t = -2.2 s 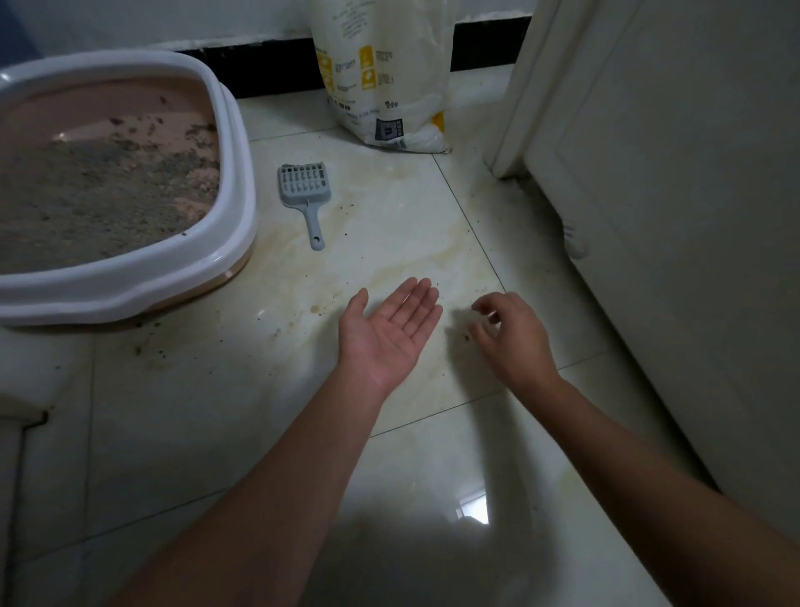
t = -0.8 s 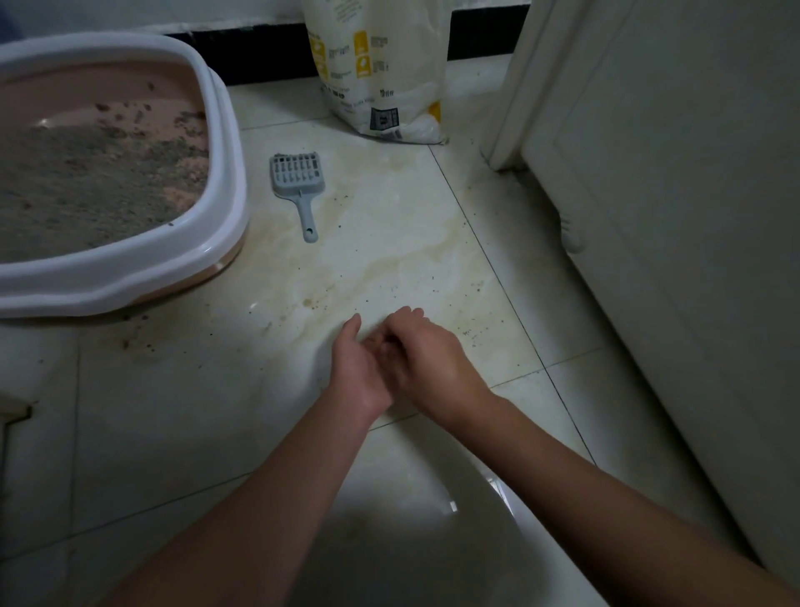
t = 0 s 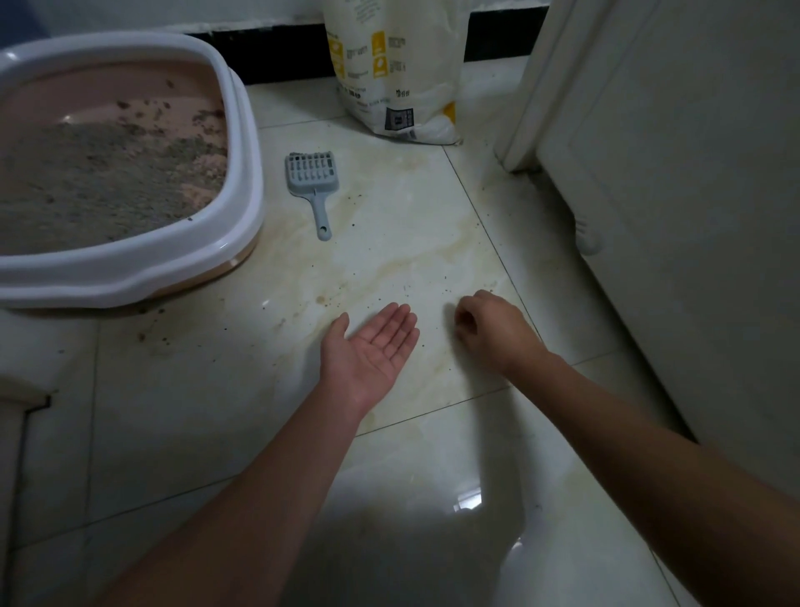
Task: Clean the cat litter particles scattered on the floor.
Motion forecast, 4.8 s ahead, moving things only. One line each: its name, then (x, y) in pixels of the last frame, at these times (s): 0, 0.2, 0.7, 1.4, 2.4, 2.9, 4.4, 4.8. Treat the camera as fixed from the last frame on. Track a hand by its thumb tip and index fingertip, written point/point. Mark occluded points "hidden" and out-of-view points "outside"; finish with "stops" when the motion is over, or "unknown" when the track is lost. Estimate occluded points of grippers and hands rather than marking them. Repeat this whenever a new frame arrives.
bunch of cat litter particles: (481, 329) (481, 329) (481, 329) hidden hidden hidden (453, 295) (396, 311)
left hand: (355, 314)/(402, 314) (352, 310)/(401, 312) (375, 309)/(425, 312) (375, 309)/(423, 312) (379, 323)/(420, 321) (378, 322)/(418, 320) (422, 270)/(464, 264) (369, 287)/(408, 278)
right hand: (466, 322)/(463, 326) (466, 322)/(465, 328) (402, 343)/(400, 346) (490, 326)/(483, 329) (468, 326)/(459, 317) (494, 337)/(498, 338) (510, 295)/(503, 284) (443, 314)/(456, 274)

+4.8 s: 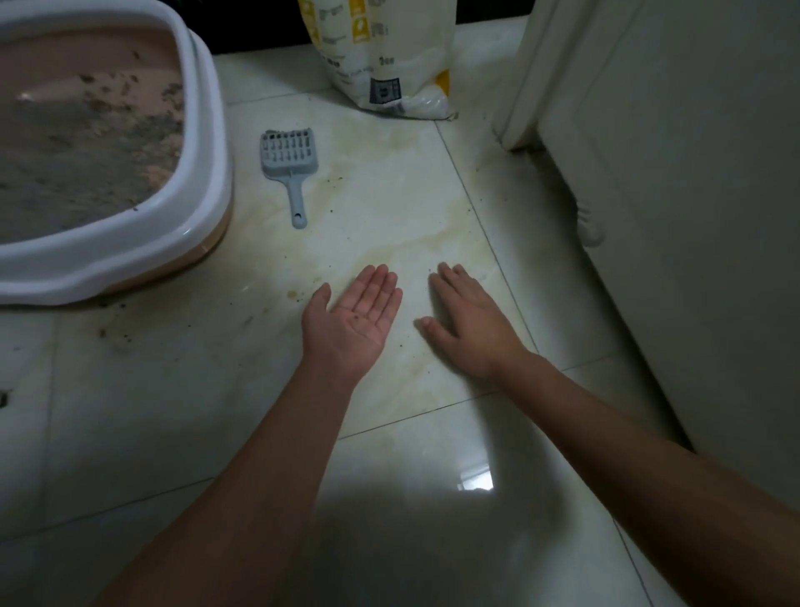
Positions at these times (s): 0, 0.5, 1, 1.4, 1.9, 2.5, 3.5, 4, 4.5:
bunch of cat litter particles: (356, 317) (341, 326) (372, 327) (387, 333) (386, 337) hidden (394, 334) stops
left hand: (339, 283)/(383, 273) (318, 290)/(365, 280) (357, 288)/(403, 281) (369, 293)/(417, 290) (368, 296)/(415, 293) (369, 297)/(416, 293) (380, 298)/(426, 294) (374, 300)/(419, 296) (374, 295)/(421, 294)
right hand: (422, 313)/(439, 268) (402, 314)/(419, 271) (467, 352)/(460, 334) (484, 333)/(476, 337) (468, 300)/(467, 300) (411, 319)/(411, 323) (509, 315)/(505, 321) (466, 329)/(479, 326) (478, 323)/(474, 316)

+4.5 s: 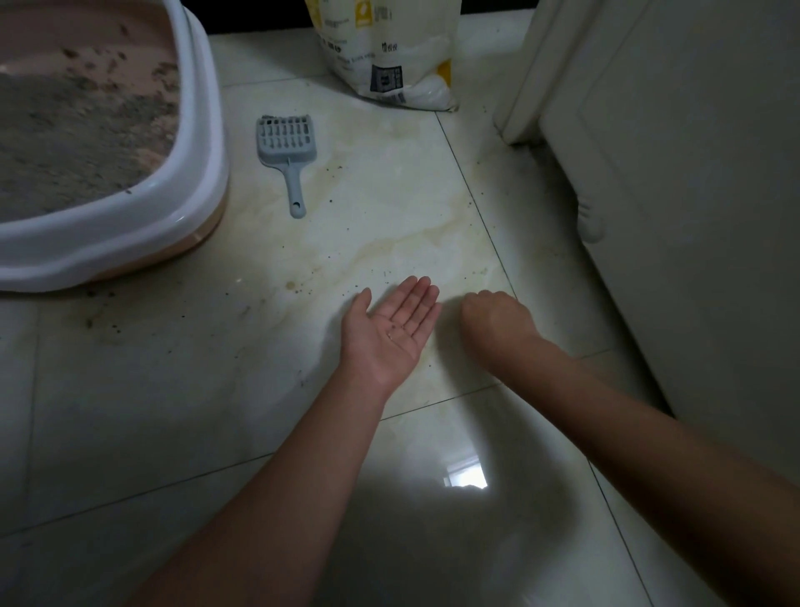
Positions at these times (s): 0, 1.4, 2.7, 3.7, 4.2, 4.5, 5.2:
bunch of cat litter particles: (392, 328) (389, 335) (377, 323) hidden hidden (434, 126) hidden
left hand: (376, 287)/(424, 286) (378, 296)/(422, 293) (361, 285)/(406, 281) (413, 268)/(464, 265) (412, 211)/(470, 195) (400, 37)/(488, 14) unknown
right hand: (480, 316)/(475, 309) (477, 334)/(485, 326) (466, 312)/(472, 309) (441, 305)/(450, 316) (459, 256)/(466, 263) (495, 100)/(487, 58) unknown

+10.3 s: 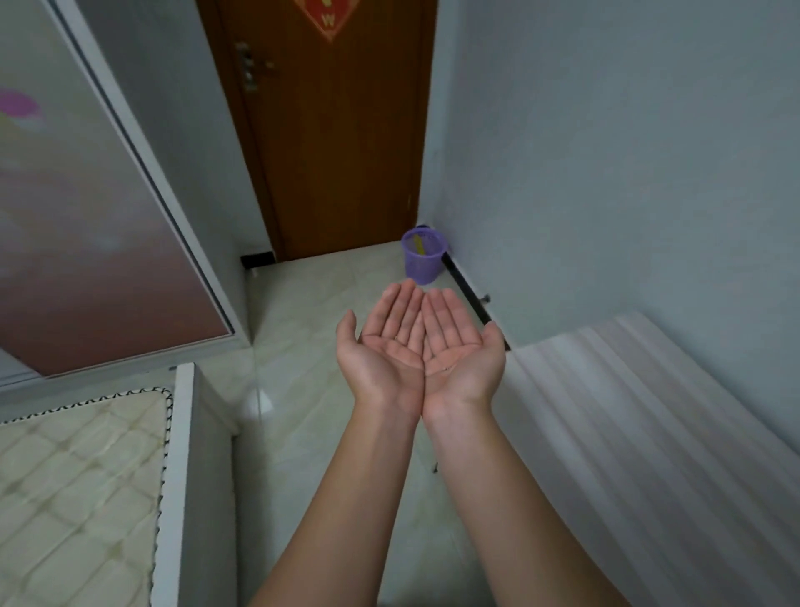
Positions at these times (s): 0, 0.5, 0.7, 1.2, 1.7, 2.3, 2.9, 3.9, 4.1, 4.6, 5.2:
bunch of cat litter particles: (429, 362) (310, 270) (307, 253) (319, 166) (302, 126) (328, 94) hidden hidden hidden hidden hidden
left hand: (359, 307)/(408, 287) (258, 231)/(290, 208) (260, 217)/(289, 197) (281, 135)/(305, 123) (273, 105)/(293, 95) (309, 75)/(326, 68) (353, 55)/(368, 51) (427, 55)/(440, 53) (432, 60)/(444, 59) (444, 90)/(453, 92) (434, 161)/(441, 167)
right hand: (488, 321)/(437, 296) (355, 233)/(315, 213) (347, 219)/(310, 201) (351, 144)/(323, 126) (327, 106)/(306, 92) (350, 81)/(335, 68) (386, 65)/(376, 58) (441, 64)/(442, 57) (446, 71)/(446, 63) (447, 101)/(452, 94) (435, 178)/(440, 172)

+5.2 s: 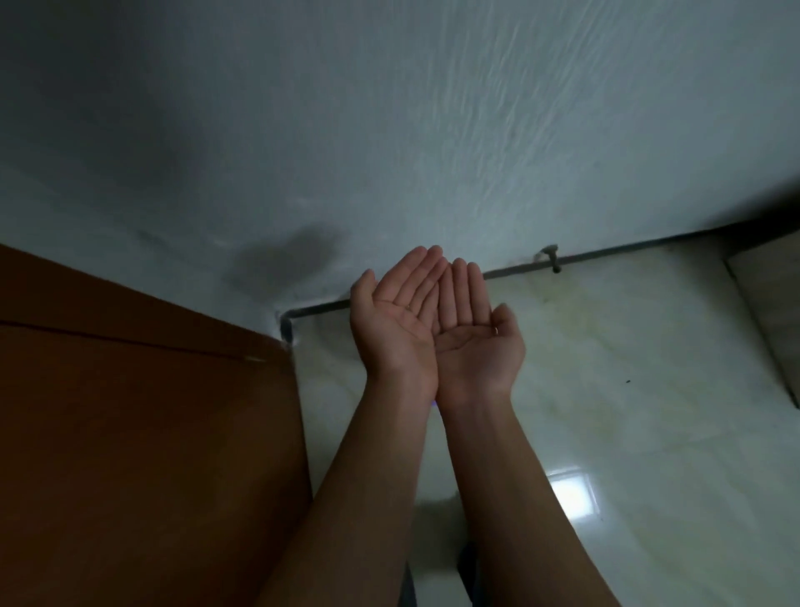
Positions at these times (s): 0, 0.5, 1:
left hand: (376, 275)/(430, 257) (389, 335)/(419, 325) (389, 331)/(412, 329)
right hand: (489, 301)/(456, 268) (454, 347)/(431, 330) (439, 339)/(420, 334)

